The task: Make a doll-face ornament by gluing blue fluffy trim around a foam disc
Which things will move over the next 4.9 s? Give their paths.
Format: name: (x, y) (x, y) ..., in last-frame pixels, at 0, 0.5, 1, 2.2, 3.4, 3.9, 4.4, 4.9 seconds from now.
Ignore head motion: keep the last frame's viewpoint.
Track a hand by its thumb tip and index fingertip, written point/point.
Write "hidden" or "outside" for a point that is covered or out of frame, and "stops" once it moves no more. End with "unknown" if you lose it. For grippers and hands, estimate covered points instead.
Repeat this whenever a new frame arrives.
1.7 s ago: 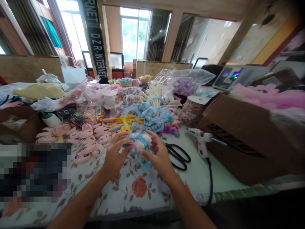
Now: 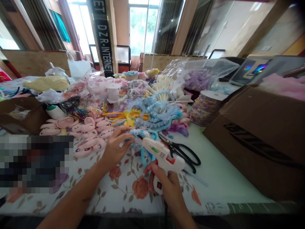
white hot glue gun: (163, 158) (162, 159) (163, 159) (163, 159) (164, 160) (195, 161) (208, 151) (220, 143)
left hand: (133, 138)/(135, 138) (132, 139)/(135, 138) (132, 139)/(135, 138) (132, 138)/(135, 138) (132, 139)/(134, 138) (131, 137)/(133, 134) (130, 136)/(130, 132) (130, 136)/(131, 132)
right hand: (151, 162)/(146, 171) (150, 164)/(147, 175) (151, 164)/(147, 177) (152, 164)/(148, 176) (153, 163)/(148, 172) (180, 161)/(173, 160) unknown

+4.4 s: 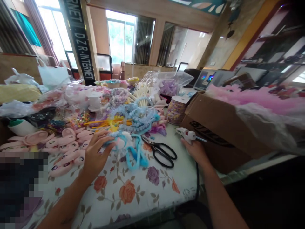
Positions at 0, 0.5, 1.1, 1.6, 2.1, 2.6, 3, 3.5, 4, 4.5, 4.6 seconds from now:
white hot glue gun: (178, 144) (186, 136) stops
left hand: (114, 142)/(114, 138) (114, 142)/(114, 138) (118, 145)/(119, 140) (119, 146)/(122, 142) (118, 147)/(122, 143) (117, 144)/(118, 139) (115, 143)/(117, 142) (115, 142)/(117, 143) (115, 145)/(121, 142) stops

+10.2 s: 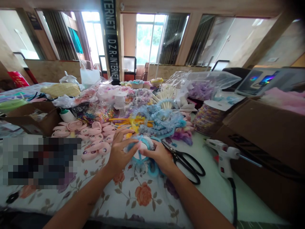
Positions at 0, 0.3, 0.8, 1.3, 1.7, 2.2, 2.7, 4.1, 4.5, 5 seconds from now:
foam disc ornament with blue fluffy trim: (142, 149) (142, 149) (141, 153) (143, 151) (144, 150) (144, 150) (145, 149) (145, 145) (146, 145) (148, 142)
right hand: (140, 150)/(140, 143) (140, 151)/(141, 144) (139, 154)/(139, 147) (141, 152)/(141, 145) (142, 152)/(142, 145) (141, 152)/(141, 144) (142, 153)/(142, 145) (144, 145)/(144, 140) (145, 145)/(145, 141) (147, 141)/(148, 139)

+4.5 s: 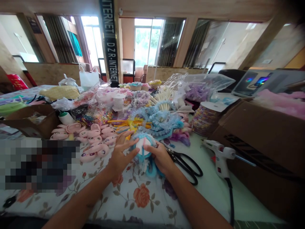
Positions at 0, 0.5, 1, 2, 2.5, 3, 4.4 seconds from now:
foam disc ornament with blue fluffy trim: (143, 146) (146, 143) (139, 144) (131, 148) (132, 152) (132, 153) (131, 156)
white hot glue gun: (221, 154) (221, 154) (221, 154) (221, 154) (220, 151) (163, 172) (153, 171)
left hand: (137, 147)/(140, 140) (135, 146)/(139, 141) (133, 140)/(130, 140) (129, 139)/(126, 143) (131, 144)/(128, 147) (131, 144)/(129, 147) (132, 148)/(130, 151)
right hand: (143, 146)/(143, 142) (145, 143)/(145, 140) (140, 146)/(139, 140) (193, 156)/(196, 153) (213, 157)/(218, 167) (153, 184)/(156, 194) (145, 178)/(146, 191)

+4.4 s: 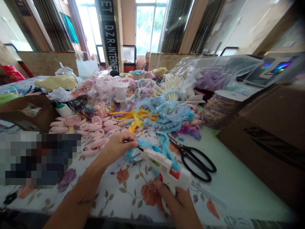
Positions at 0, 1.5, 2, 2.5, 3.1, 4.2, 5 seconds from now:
foam disc ornament with blue fluffy trim: (137, 152) (138, 152) (139, 150) (141, 145) (146, 143) (154, 141) (154, 140)
white hot glue gun: (167, 172) (167, 178) (258, 171) (239, 151) (248, 153) stops
left hand: (139, 143)/(137, 146) (140, 143)/(137, 146) (137, 140)/(136, 142) (136, 134)/(135, 136) (140, 134)/(138, 137) (147, 144)/(145, 130) (148, 144)/(147, 131)
right hand: (155, 177)/(157, 190) (159, 182)/(162, 186) (235, 173)/(230, 179) (233, 163)/(237, 165) (148, 144)/(145, 139) (156, 142)/(153, 136) (156, 141)/(153, 134)

